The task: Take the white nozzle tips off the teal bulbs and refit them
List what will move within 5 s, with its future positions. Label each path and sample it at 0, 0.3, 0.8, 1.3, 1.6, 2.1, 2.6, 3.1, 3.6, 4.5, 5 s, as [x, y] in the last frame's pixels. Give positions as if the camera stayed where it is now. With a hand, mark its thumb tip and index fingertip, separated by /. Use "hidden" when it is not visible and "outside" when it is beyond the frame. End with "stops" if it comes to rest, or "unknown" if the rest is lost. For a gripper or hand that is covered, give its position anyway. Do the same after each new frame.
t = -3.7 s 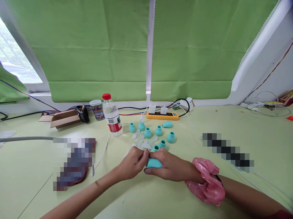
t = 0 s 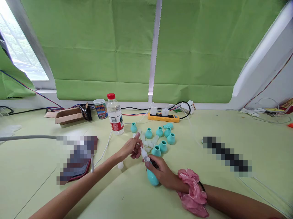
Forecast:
teal bulb: [152, 176] [153, 176] [153, 177] [154, 172] [154, 171] [153, 172] [152, 174] [153, 168] [152, 177] [150, 186] [163, 154]
white nozzle tip: [146, 156] [146, 157] [145, 162] [149, 160] [149, 158] [148, 160] [147, 161] [149, 156] [142, 167] [141, 168] hidden
left hand: [142, 135]/[142, 151] [147, 143]/[138, 157] [142, 143]/[144, 142] [147, 157]/[153, 159] [147, 156]/[147, 159] [146, 155]/[144, 159] [144, 156]/[141, 163] [148, 153]/[146, 157] [137, 139]/[139, 140] [153, 152]/[142, 170] [141, 146]/[143, 136]
right hand: [146, 163]/[146, 167] [147, 164]/[146, 166] [144, 167]/[146, 168] [147, 163]/[147, 164] [147, 161]/[149, 164] [146, 162]/[149, 166] [145, 163]/[150, 168] [147, 156]/[151, 163] [144, 176]/[148, 175] [145, 193]/[149, 195] [158, 156]/[158, 152]

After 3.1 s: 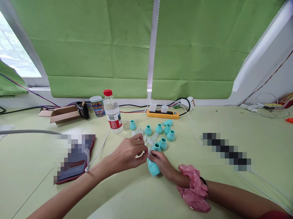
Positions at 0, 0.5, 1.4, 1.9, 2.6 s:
teal bulb: [153, 166] [152, 176] [150, 185] [164, 153] [179, 132]
white nozzle tip: [148, 155] [142, 166] [140, 168] hidden hidden
left hand: [148, 152]/[146, 156] [136, 137]/[138, 138] [153, 150]/[141, 170] [141, 144]/[142, 134] [122, 155]/[128, 151]
right hand: [147, 155]/[151, 161] [144, 175]/[148, 174] [145, 194]/[149, 194] [158, 155]/[158, 151] [178, 132]/[177, 129]

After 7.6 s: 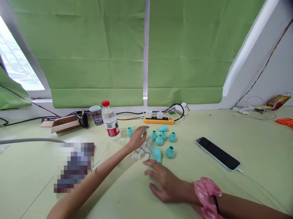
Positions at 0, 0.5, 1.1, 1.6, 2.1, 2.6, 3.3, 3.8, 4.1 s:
teal bulb: [170, 152] [170, 152] [170, 152] [172, 149] [182, 150] [190, 153] stops
teal bulb: [157, 155] [157, 155] [157, 155] [162, 150] [168, 150] [163, 148] [162, 146] [165, 148] [165, 148]
left hand: [146, 132]/[149, 128] [146, 132]/[147, 127] [143, 138]/[145, 131] [140, 139]/[145, 133] [145, 138]/[146, 131] [132, 156]/[131, 143] [132, 137]/[136, 138] [132, 142]/[136, 143] [128, 140]/[133, 141]
right hand: [149, 186]/[143, 177] [152, 170]/[148, 167] [138, 163]/[139, 144] [148, 163]/[143, 150] [151, 161]/[150, 147] [138, 160]/[139, 141] [135, 152]/[134, 141] [135, 174]/[134, 146] [133, 168]/[134, 146]

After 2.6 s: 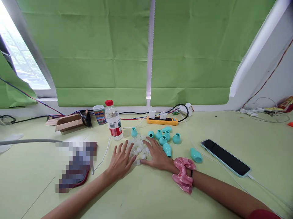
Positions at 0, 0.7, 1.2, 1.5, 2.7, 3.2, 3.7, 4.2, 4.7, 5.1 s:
teal bulb: [151, 134] [144, 126] stops
teal bulb: [163, 141] [158, 143] [152, 140] stops
left hand: [135, 156]/[134, 144] [135, 137]/[139, 139] [135, 142]/[139, 143] [131, 140]/[136, 142] [151, 163]/[150, 145] [145, 161]/[146, 147] [144, 160]/[146, 148] [141, 163]/[144, 158] [133, 156]/[138, 157] [133, 166]/[136, 161]
right hand: [141, 161]/[142, 141] [138, 153]/[137, 142] [138, 176]/[137, 146] [136, 169]/[137, 146] [149, 158]/[147, 145] [148, 159]/[146, 148] [148, 160]/[146, 153] [152, 162]/[150, 161] [150, 161]/[145, 162] [147, 162]/[145, 160]

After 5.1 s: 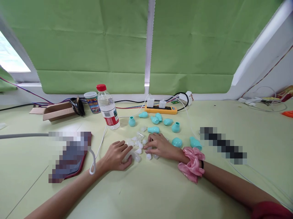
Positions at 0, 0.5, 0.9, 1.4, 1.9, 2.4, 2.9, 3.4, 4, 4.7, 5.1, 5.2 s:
teal bulb: [177, 143] [181, 146] [181, 149] stops
translucent white nozzle base: hidden [135, 156] [144, 169] [139, 156] [139, 157] [140, 157] [145, 160] [145, 160] [143, 157] [141, 156] [136, 153] [134, 151]
small white nozzle plug: hidden [147, 147] [146, 157] [143, 154] [143, 155] [143, 156] [148, 158] [149, 158] [147, 155] [145, 153] [140, 151] [138, 149]
left hand: [131, 156]/[134, 151] [133, 149]/[135, 142] [144, 172]/[145, 171] [140, 160]/[141, 152] [140, 161]/[141, 153] [140, 161]/[141, 152] [139, 164]/[145, 161] [141, 165]/[144, 159] [141, 162]/[141, 151] [139, 160]/[138, 156] [137, 157]/[137, 149] [135, 154]/[136, 146]
right hand: [145, 152]/[143, 150] [146, 152]/[146, 152] [148, 158]/[146, 157] [145, 157]/[142, 156] [145, 157]/[141, 156] [145, 160]/[140, 157] [142, 164]/[140, 161] [142, 164]/[141, 162] [144, 158]/[146, 165] [147, 149]/[144, 144] [155, 134]/[151, 128] [154, 137]/[150, 129]

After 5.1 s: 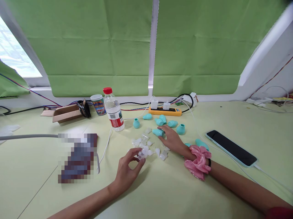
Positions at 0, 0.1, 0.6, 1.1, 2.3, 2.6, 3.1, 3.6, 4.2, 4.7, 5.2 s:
teal bulb: [158, 132] [156, 132] [154, 149] [158, 155] [163, 169] [164, 168] [160, 149] [161, 151] [163, 149] [162, 151] [160, 158]
translucent white nozzle base: [142, 155] [140, 153] [142, 153] [147, 156] [153, 171] [154, 172] [150, 149] [149, 150] [150, 148] [149, 150] [149, 155]
white nozzle tip: [130, 152] [130, 152] [130, 152] [130, 152] [130, 152] [130, 152] [132, 151] [133, 150] [134, 164] [141, 162] [140, 152]
left hand: [143, 158]/[143, 150] [141, 155]/[142, 148] [141, 156]/[144, 149] [146, 158]/[150, 151] [150, 179]/[160, 170] [147, 175]/[155, 163] [138, 155]/[138, 149] [134, 151]/[132, 153] [135, 177]/[136, 170] [142, 167]/[145, 161] [143, 156]/[142, 150]
right hand: [160, 136]/[157, 129] [159, 138]/[155, 131] [155, 155]/[150, 146] [156, 156]/[152, 154] [156, 179]/[157, 178] [154, 172]/[153, 176] [151, 158]/[150, 152] [150, 158]/[149, 148] [151, 154]/[151, 146] [150, 156]/[150, 149] [152, 160]/[149, 152]

